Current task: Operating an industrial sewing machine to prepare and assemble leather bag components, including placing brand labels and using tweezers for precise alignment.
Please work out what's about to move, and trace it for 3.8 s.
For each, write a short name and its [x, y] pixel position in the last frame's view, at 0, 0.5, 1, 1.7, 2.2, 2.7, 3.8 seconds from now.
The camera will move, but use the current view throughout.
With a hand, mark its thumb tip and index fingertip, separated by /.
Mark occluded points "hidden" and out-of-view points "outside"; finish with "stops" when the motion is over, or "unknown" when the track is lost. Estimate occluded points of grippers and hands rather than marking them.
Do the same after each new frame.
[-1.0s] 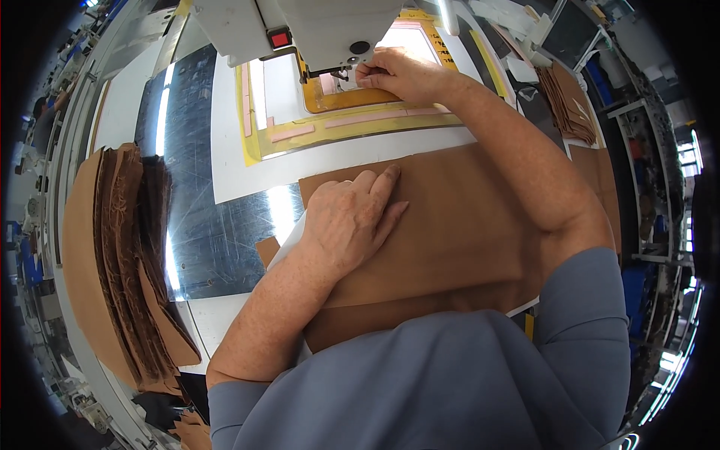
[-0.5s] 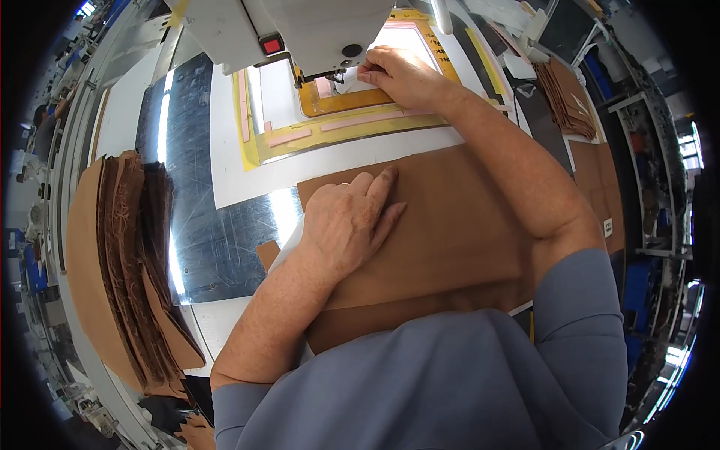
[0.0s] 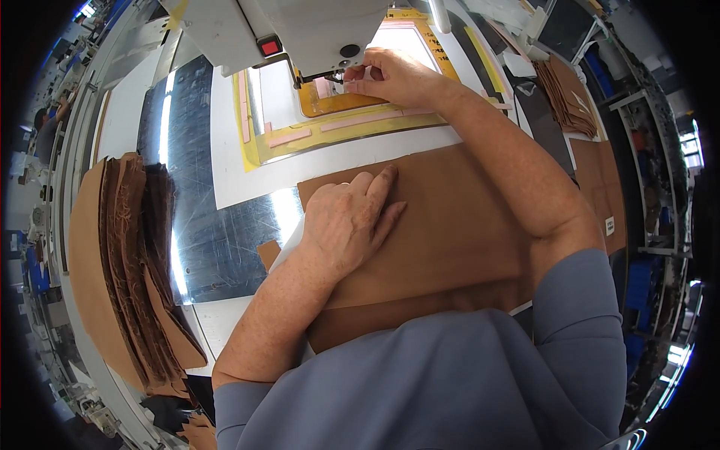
thin sewing thread: [345, 80] [342, 81] [370, 80] [387, 181] [378, 184] [389, 157] [422, 99]
left hand: [397, 207]/[390, 170] [397, 206]/[392, 171] [397, 208]/[392, 170] [389, 200]/[389, 169] [374, 193]/[372, 186] [382, 163]/[383, 156] [405, 109]/[413, 99]
right hand: [349, 87]/[352, 82] [343, 87]/[348, 79] [376, 81]/[379, 80] [396, 185]/[387, 184] [391, 183]/[373, 187] [402, 154]/[380, 159] [436, 102]/[412, 94]

